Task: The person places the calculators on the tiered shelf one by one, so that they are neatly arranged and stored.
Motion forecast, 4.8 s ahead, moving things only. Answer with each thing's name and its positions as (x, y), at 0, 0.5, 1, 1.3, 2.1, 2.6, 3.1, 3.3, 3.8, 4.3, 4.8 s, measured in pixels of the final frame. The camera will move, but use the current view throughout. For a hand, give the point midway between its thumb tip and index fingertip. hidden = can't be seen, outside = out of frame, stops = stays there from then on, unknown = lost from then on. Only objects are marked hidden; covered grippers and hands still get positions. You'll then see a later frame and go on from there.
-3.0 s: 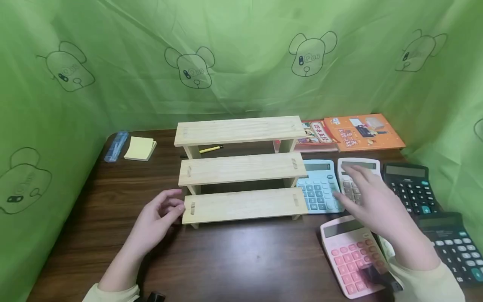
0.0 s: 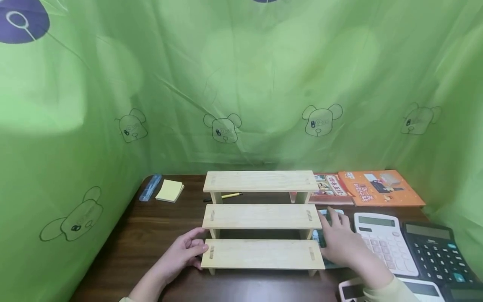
light blue calculator: (334, 238) (331, 236) (331, 234) (331, 234) (333, 234) (335, 232) (340, 213) (343, 198) (327, 183) (303, 178) (271, 175)
right hand: (314, 232) (314, 229) (313, 227) (313, 227) (312, 227) (318, 222) (332, 199) (334, 185) (318, 174) (289, 175) (261, 178)

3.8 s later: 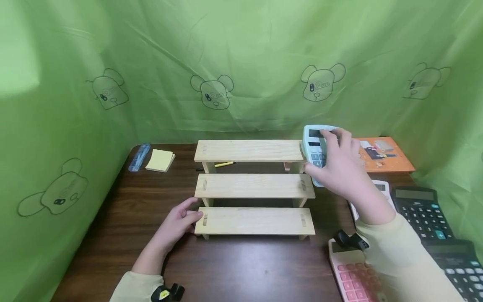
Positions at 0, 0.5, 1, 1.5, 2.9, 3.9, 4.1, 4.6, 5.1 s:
light blue calculator: (323, 156) (299, 151) (267, 148) (245, 149) (234, 140) stops
white calculator with mauve keys: (375, 201) (375, 201) (375, 201) (375, 201) (375, 201) (375, 201) (375, 201) (372, 204) (360, 204)
right hand: (316, 147) (285, 149) (256, 153) (244, 157) (235, 151) (353, 178) (354, 183) (369, 190) (355, 193)

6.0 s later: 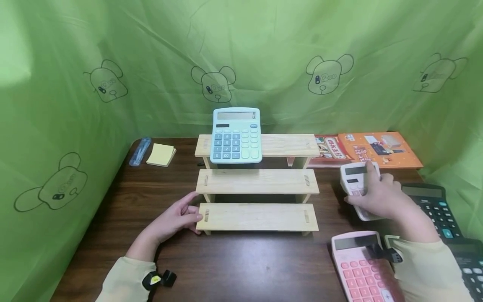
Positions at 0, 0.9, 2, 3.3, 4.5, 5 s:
white calculator with mauve keys: (365, 191) (341, 156) (319, 154) (293, 138) (285, 136) (285, 135)
right hand: (357, 179) (331, 156) (303, 166) (303, 164) (293, 167) (303, 167)

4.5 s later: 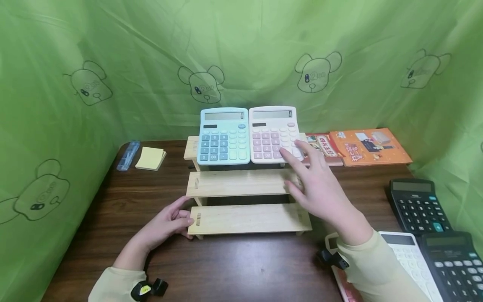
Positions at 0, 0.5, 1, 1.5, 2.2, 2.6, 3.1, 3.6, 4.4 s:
pink calculator: (349, 273) (349, 273) (349, 273) (349, 273) (346, 268) (343, 265) (341, 257) (339, 241) (323, 219)
right hand: (284, 167) (294, 167) (322, 194) (344, 235) (335, 253) (329, 245) (330, 234) (332, 221) (321, 203)

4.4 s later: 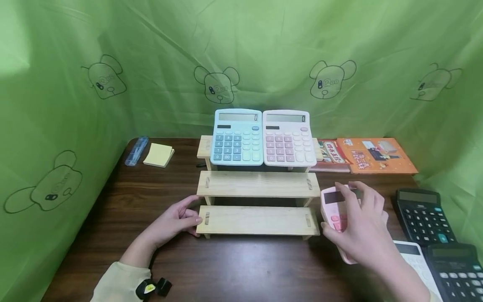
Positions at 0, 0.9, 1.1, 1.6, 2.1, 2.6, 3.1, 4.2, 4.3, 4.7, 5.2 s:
pink calculator: (349, 224) (329, 211) (326, 208) (319, 204) (316, 203) (313, 202) (305, 201) (294, 196) (292, 195) (279, 192) (275, 191)
right hand: (331, 208) (307, 203) (303, 201) (294, 198) (292, 197) (286, 195) (279, 201) (275, 207) (273, 208) (270, 207) (279, 206)

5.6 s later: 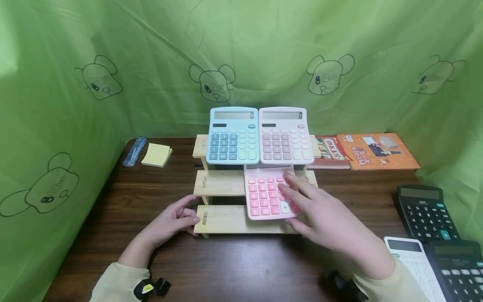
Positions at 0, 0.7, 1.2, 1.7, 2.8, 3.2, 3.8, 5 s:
pink calculator: (271, 190) (246, 187) (242, 186) (238, 185) (230, 184) stops
right hand: (282, 205) (262, 207) (258, 206) (254, 206) (268, 210) (302, 217) (339, 224) (385, 251)

